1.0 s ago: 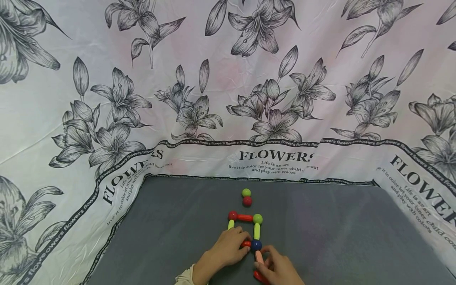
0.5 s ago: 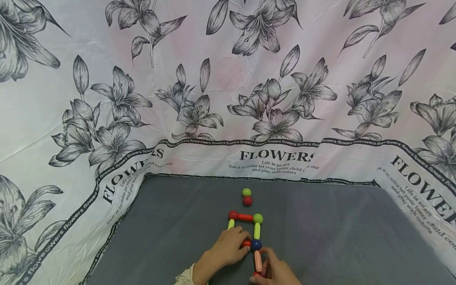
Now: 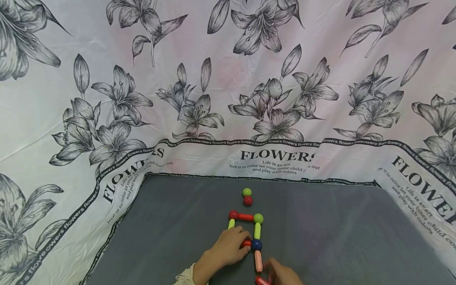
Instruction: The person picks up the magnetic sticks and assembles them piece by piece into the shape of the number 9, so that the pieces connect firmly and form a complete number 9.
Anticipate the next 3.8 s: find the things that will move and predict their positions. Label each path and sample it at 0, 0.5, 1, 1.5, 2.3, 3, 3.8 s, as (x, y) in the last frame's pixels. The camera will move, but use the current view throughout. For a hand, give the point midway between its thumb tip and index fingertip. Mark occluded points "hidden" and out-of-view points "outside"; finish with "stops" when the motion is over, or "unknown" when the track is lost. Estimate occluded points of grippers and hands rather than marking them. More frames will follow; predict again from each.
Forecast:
red magnetic stick: (263, 282) (282, 270) (283, 262) stops
green magnetic ball: (247, 192) (247, 192) (247, 192) (247, 192) (246, 192) (243, 193) (239, 201)
right hand: (265, 276) (281, 269) (277, 238) (261, 201) (253, 190) (249, 193) (250, 199)

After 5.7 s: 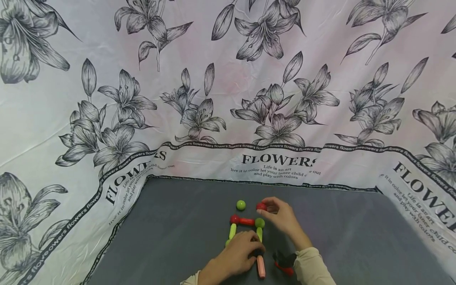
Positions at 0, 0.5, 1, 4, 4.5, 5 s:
red magnetic ball: (261, 208) (264, 220) (271, 243) (257, 281) stops
right hand: (264, 205) (266, 217) (272, 239) (262, 275) (278, 256) (279, 263)

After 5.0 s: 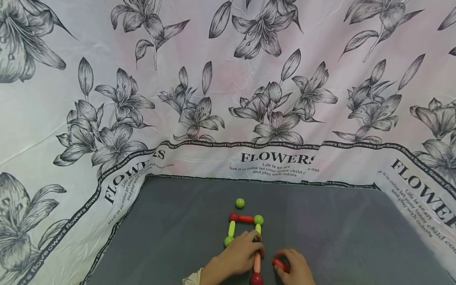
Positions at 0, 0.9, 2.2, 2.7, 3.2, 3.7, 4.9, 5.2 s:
red magnetic stick: (281, 265) (276, 269) (265, 262) (265, 261) (265, 262) (264, 262) (238, 272) (236, 276)
left hand: (265, 253) (265, 253) (265, 252) (264, 253) (264, 253) (265, 257) (238, 272) (236, 274)
right hand: (278, 260) (273, 263) (265, 257) (264, 257) (264, 257) (263, 257) (254, 277) (254, 278)

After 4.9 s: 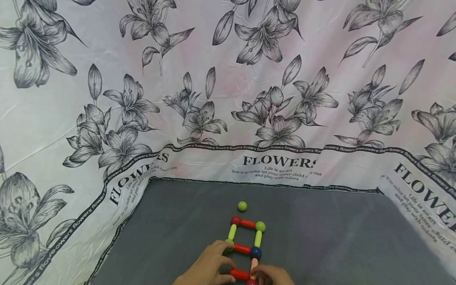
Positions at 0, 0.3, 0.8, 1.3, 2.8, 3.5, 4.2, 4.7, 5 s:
pink magnetic stick: (254, 266) (254, 265) (254, 263) (259, 261) (263, 257) stops
red magnetic ball: (252, 282) (254, 282) (251, 282) (258, 280) (262, 279) stops
green magnetic ball: (242, 207) (242, 207) (242, 207) (242, 207) (242, 207) (243, 206) (242, 205) (237, 205) (232, 207)
left hand: (240, 274) (238, 276) (236, 273) (238, 248) (243, 202) (248, 205) (248, 205) (243, 204) (238, 207)

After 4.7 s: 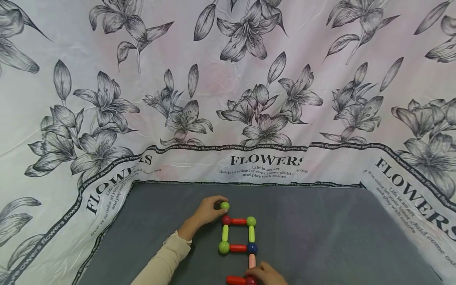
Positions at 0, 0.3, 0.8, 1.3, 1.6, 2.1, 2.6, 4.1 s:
green magnetic ball: (225, 206) (219, 209) (210, 229) (209, 244) (211, 246) (212, 247) (212, 250) hidden
left hand: (231, 205) (226, 209) (218, 227) (217, 241) (218, 242) (219, 244) (220, 247) unknown

